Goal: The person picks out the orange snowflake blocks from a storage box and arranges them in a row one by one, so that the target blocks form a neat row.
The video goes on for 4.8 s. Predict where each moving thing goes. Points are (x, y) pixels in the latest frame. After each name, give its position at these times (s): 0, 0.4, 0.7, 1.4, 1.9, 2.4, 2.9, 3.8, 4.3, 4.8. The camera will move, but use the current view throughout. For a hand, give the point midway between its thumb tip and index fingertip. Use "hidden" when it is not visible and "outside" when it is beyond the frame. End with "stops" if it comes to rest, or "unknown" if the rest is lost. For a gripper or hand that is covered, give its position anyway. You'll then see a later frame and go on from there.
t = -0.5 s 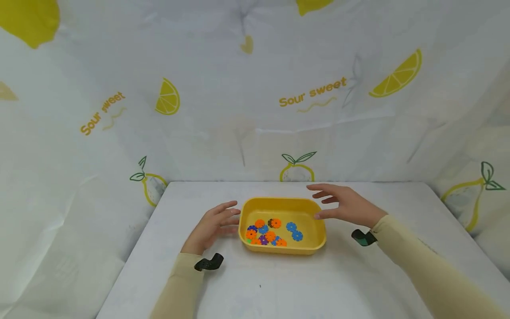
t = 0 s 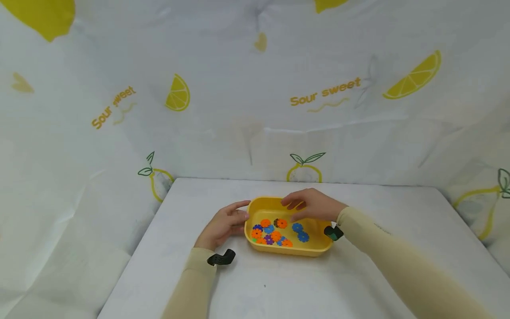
orange snowflake block: (282, 223) (282, 223) (282, 223) (281, 224) (284, 220) (302, 208) (335, 204) (347, 225) stops
right hand: (291, 213) (284, 222) (284, 225) (286, 228) (288, 225) (308, 212) (340, 207) (353, 229) stops

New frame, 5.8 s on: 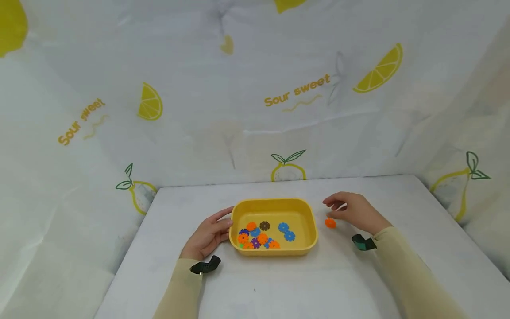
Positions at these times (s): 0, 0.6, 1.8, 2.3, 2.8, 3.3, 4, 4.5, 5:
orange snowflake block: (274, 245) (274, 245) (274, 245) (270, 241) (273, 229) (296, 215) (332, 214) (340, 216) (341, 220)
right hand: (331, 211) (274, 215) (274, 246) (272, 246) (278, 234) (300, 219) (338, 216) (346, 219) (345, 222)

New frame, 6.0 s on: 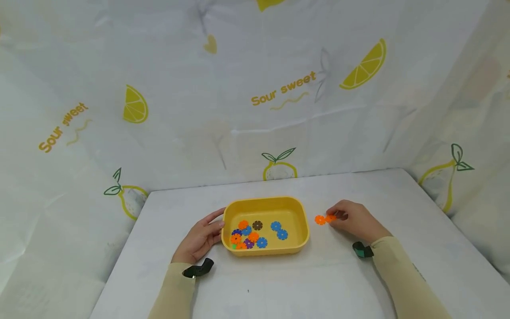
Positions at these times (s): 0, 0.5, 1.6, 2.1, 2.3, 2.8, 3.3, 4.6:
orange snowflake block: (253, 237) (253, 237) (253, 237) (253, 233) (253, 228) (260, 217) (284, 207) (343, 213)
right hand: (336, 220) (315, 203) (255, 236) (257, 237) (256, 233) (266, 221) (291, 210) (348, 216)

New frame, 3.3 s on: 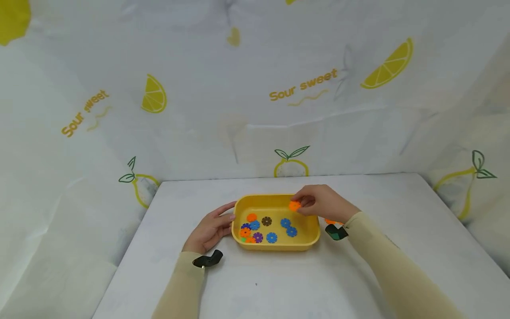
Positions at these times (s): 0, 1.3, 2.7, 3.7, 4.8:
orange snowflake block: (295, 206) (353, 216) stops
right hand: (302, 209) (359, 218) (359, 220) (263, 206) (252, 218)

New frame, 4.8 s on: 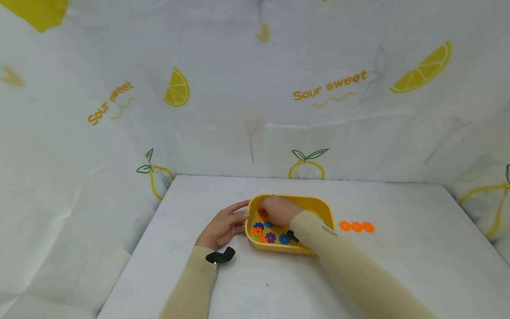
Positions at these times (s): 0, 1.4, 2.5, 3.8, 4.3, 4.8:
orange snowflake block: (264, 214) (310, 206) (379, 220) (388, 226) stops
right hand: (267, 219) (314, 211) (382, 223) (389, 228) stops

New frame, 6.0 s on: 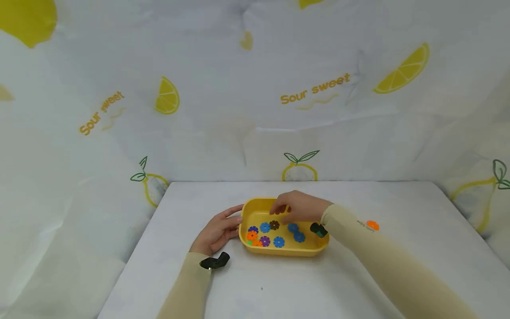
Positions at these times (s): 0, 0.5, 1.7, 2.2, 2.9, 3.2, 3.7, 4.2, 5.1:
orange snowflake block: (257, 244) (257, 244) (263, 232) (282, 218) (334, 210) (356, 213) (374, 216) (386, 219) (385, 223)
right hand: (282, 221) (259, 245) (266, 235) (287, 222) (341, 213) (363, 216) (381, 218) (393, 222) (392, 226)

